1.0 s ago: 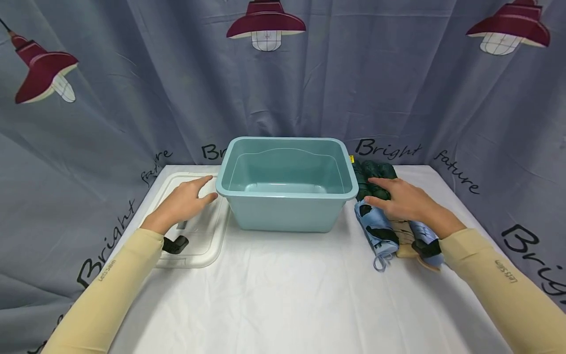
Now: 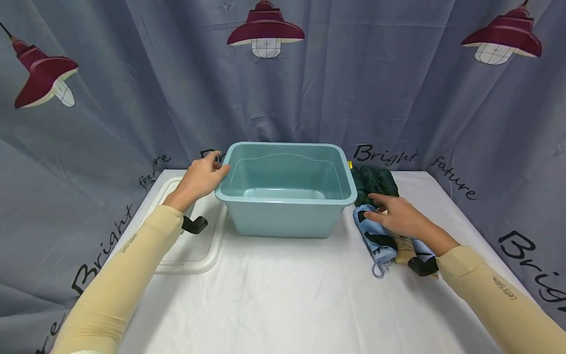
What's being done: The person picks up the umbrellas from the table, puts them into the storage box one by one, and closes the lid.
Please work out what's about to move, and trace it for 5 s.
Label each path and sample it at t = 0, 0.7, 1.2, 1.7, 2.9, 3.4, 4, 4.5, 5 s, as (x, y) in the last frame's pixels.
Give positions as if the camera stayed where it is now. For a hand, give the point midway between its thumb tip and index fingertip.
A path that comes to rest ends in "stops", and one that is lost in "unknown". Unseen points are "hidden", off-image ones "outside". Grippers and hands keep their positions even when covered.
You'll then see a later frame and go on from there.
light blue and black folded umbrella: (376, 235) (376, 235) (376, 235) (372, 234) (368, 232) (372, 216) (381, 191) (370, 164) (326, 156)
right hand: (374, 204) (373, 207) (376, 212) (373, 211) (366, 210) (367, 194) (378, 167) (366, 140) (321, 136)

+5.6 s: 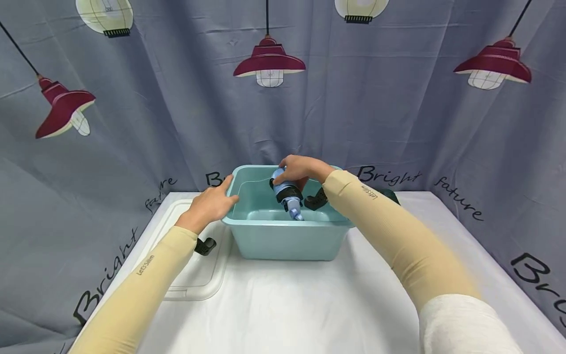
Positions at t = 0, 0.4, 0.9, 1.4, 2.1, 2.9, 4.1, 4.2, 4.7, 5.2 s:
light blue and black folded umbrella: (287, 191) (267, 204) (262, 212) (253, 212) (250, 214) (251, 211) stops
right hand: (284, 174) (266, 195) (265, 206) (254, 207) (252, 205) (250, 201) (260, 197) (263, 197) (291, 199) (322, 202)

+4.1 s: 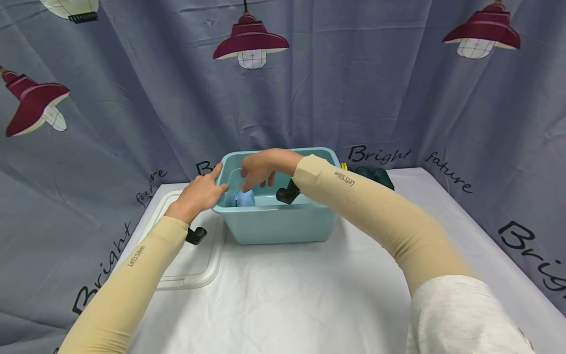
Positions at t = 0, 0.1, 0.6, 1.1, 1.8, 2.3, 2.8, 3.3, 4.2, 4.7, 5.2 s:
right hand: (248, 184) (251, 185) (278, 185) (309, 186) (359, 189) (381, 201) (390, 209) (395, 213) (399, 218) (395, 219) (391, 217)

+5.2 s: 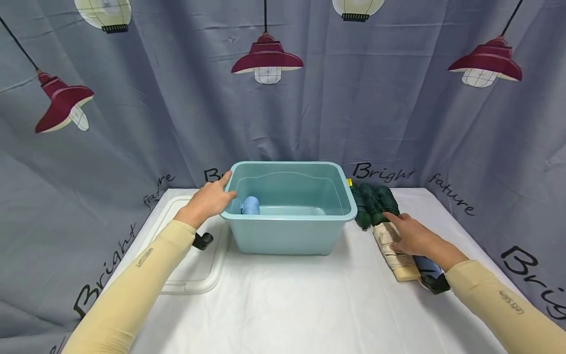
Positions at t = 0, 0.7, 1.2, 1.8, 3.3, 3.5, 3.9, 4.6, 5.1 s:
beige folded umbrella: (395, 252) (391, 251) (390, 253) (389, 251) (386, 245) (385, 242) (385, 234) (384, 221) (384, 204)
right hand: (394, 232) (389, 233) (384, 231) (382, 232) (382, 223) (381, 220) (381, 212) (380, 199) (379, 181)

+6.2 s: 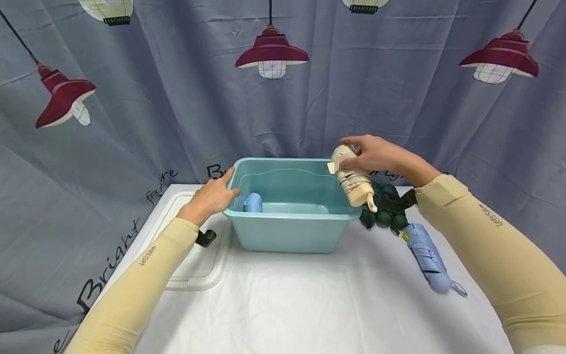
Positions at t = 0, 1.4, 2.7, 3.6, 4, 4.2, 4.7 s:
beige folded umbrella: (352, 176) (297, 176) (276, 200) (270, 205) stops
right hand: (345, 153) (290, 162) (273, 194) (271, 200) (267, 199) (266, 200) (268, 194)

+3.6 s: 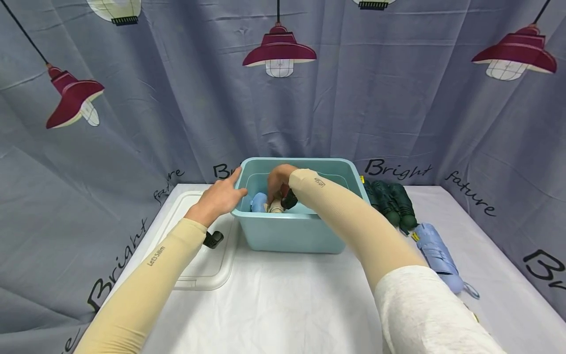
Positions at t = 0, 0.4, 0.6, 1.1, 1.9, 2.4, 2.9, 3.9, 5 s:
right hand: (278, 200) (274, 198) (273, 200) (275, 194) (296, 187) (326, 184) (353, 184) (400, 191) (428, 208)

